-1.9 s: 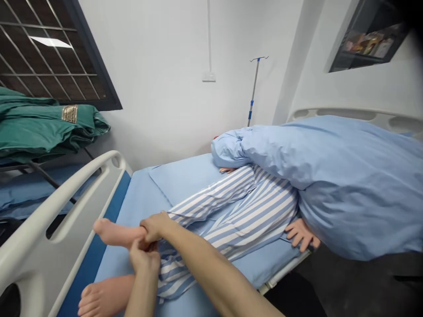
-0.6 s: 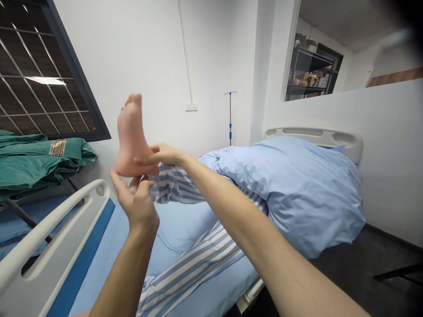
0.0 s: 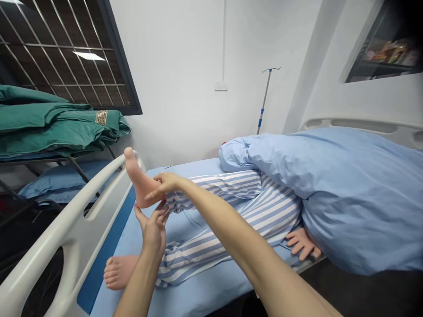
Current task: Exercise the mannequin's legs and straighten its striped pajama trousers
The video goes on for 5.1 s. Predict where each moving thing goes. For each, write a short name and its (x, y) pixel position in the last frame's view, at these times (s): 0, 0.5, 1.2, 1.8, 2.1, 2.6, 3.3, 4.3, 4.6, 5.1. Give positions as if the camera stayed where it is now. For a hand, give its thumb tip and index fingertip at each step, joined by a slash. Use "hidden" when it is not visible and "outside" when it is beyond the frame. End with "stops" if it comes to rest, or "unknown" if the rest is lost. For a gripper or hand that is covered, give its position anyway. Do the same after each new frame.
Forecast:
mannequin's right leg in striped pajamas: (202, 187) (197, 207) (200, 209) (200, 209) (200, 209) (198, 210) (192, 218) stops
mannequin's left leg in striped pajamas: (206, 249) (206, 249) (206, 249) (206, 249) (206, 249) (206, 249) (206, 249) (221, 247) (217, 231) (237, 181)
left hand: (165, 209)/(140, 200) (163, 232)/(163, 231) (170, 243)/(171, 242) (164, 240)/(164, 229) (168, 230)/(167, 229) (157, 228)/(154, 223) (137, 297)/(136, 291) (138, 297)/(137, 290) (120, 279)/(124, 264) (152, 155)/(154, 123)
right hand: (145, 200)/(153, 190) (152, 231)/(155, 217) (166, 230)/(166, 223) (179, 243)/(184, 240) (180, 243)/(184, 240) (180, 243)/(184, 241) (178, 245)/(183, 246) (158, 284)/(158, 261) (149, 259)/(151, 236) (191, 130)/(194, 136)

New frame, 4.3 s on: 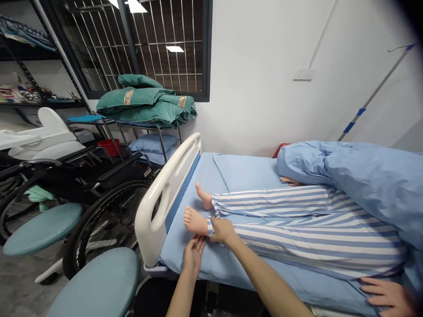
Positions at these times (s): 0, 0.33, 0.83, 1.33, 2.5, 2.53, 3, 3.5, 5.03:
mannequin's left leg in striped pajamas: (274, 240) (285, 224) (358, 181) (309, 213) (283, 238) (284, 235) (344, 189) (310, 196) (275, 237)
left hand: (198, 240)/(197, 234) (199, 220)/(201, 212) (296, 133)/(300, 105) (211, 193)/(213, 182) (197, 233)/(199, 228) (196, 231)/(199, 225) (272, 168)/(277, 140) (235, 178)/(242, 161) (203, 238)/(203, 231)
right hand: (213, 239)/(213, 223) (217, 218)/(217, 201) (312, 117)/(298, 125) (229, 187)/(231, 173) (214, 233)/(215, 215) (214, 231)/(216, 213) (293, 158)/(284, 142) (256, 171)/(254, 155) (213, 238)/(215, 218)

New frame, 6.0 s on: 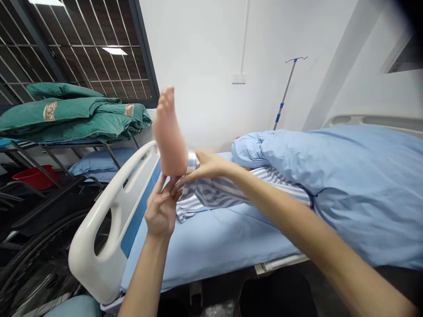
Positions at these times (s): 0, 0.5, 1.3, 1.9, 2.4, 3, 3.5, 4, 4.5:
mannequin's right leg in striped pajamas: (193, 208) (193, 208) (193, 208) (193, 208) (193, 208) (193, 208) (208, 190) (211, 189) (214, 188)
mannequin's left leg in striped pajamas: (221, 190) (227, 226) (222, 230) (224, 229) stops
left hand: (168, 192)/(169, 171) (165, 243)/(165, 241) (173, 246)/(170, 240) (180, 246)/(172, 235) (173, 253)/(171, 241) (166, 255)/(160, 251) (182, 206)/(180, 205) unknown
right hand: (184, 182)/(183, 163) (175, 243)/(176, 225) (175, 245)/(178, 227) (174, 245)/(177, 227) (177, 246)/(179, 226) (179, 245)/(180, 230) (184, 246)/(186, 228) (184, 245)/(186, 228) (182, 241)/(185, 224)

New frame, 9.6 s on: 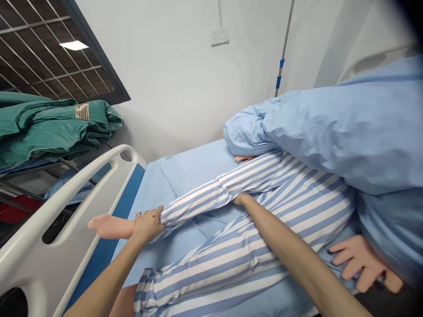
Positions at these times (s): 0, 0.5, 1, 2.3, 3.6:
mannequin's right leg in striped pajamas: (205, 196) (209, 177) (222, 158) (205, 195) (202, 199)
left hand: (157, 224)/(163, 214) (171, 213)/(175, 201) (200, 204)/(198, 194) (158, 221)/(164, 209) (160, 232)/(159, 215)

